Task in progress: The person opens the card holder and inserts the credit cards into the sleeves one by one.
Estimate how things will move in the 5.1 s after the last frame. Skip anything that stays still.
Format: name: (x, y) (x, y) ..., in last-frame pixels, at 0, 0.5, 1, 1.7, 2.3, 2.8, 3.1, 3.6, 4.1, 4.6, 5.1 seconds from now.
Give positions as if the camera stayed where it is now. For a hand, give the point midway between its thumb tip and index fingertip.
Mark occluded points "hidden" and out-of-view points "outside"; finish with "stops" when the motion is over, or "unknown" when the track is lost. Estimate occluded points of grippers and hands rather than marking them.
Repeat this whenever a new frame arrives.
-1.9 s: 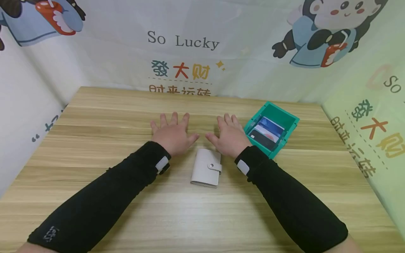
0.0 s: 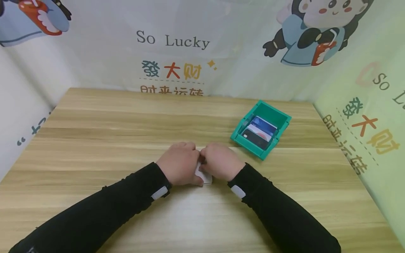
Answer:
beige snap card holder: (202, 167) (202, 166) (204, 167) (204, 166) (199, 163) (193, 162) stops
left hand: (195, 170) (196, 169) (199, 169) (208, 160) (195, 154) (180, 149) (173, 152) (172, 156) (178, 159) stops
right hand: (195, 163) (196, 162) (202, 163) (211, 162) (202, 160) (200, 164) (202, 163) (205, 160) (204, 159) (223, 138) (247, 134)

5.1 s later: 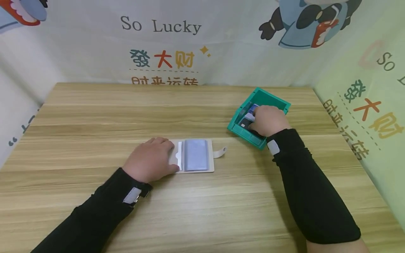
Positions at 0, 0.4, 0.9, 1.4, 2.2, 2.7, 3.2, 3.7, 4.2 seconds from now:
black credit card: (252, 127) (251, 126) (252, 126) (250, 127) (251, 125) (252, 117) (212, 132) (191, 143) (177, 146)
left hand: (173, 156) (172, 156) (172, 157) (171, 157) (171, 157) (175, 142) (182, 133) (183, 134) (172, 133)
right hand: (244, 125) (245, 129) (245, 128) (242, 124) (242, 119) (243, 111) (210, 118) (194, 132) (195, 155)

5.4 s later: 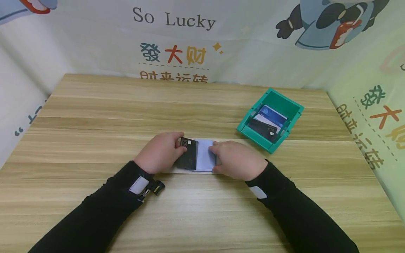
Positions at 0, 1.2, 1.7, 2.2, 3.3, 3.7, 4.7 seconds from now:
black credit card: (186, 154) (199, 155) (202, 154) (201, 154) (199, 153) (193, 151) (187, 152)
left hand: (182, 141) (187, 146) (190, 146) (190, 146) (199, 146) (196, 144) (183, 139)
right hand: (206, 158) (206, 156) (206, 156) (203, 154) (199, 147) (197, 146) (202, 157)

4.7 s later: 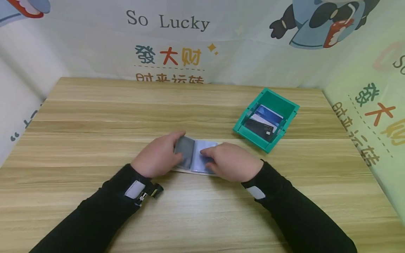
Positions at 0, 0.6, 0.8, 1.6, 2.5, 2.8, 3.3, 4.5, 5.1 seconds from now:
black credit card: (259, 129) (259, 129) (259, 129) (259, 129) (256, 128) (256, 127) (257, 127) (260, 121) (233, 128)
left hand: (179, 141) (178, 144) (178, 147) (179, 152) stops
right hand: (199, 158) (201, 158) (201, 158) (241, 125) (250, 125) (250, 125) (251, 125) (254, 113) (229, 114)

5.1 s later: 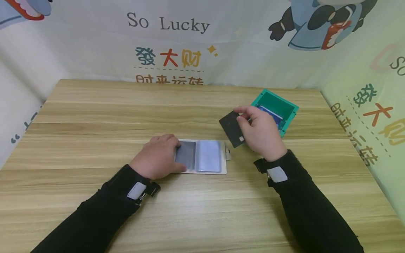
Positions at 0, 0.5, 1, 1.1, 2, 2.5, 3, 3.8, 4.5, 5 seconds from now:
black credit card: (234, 129) (210, 148) (204, 154) (203, 154) (202, 154) (198, 154) (194, 154) (191, 156) stops
right hand: (229, 114) (205, 136) (200, 144) (201, 144) (199, 148) (196, 155) (193, 159) (192, 162) (191, 164) (193, 166)

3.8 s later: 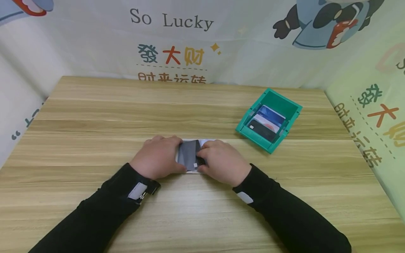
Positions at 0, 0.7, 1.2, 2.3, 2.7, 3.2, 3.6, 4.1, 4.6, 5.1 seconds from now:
right hand: (194, 161) (193, 163) (195, 165) (191, 166) (194, 167) (196, 169) (193, 159) (199, 153) (199, 159) (196, 158)

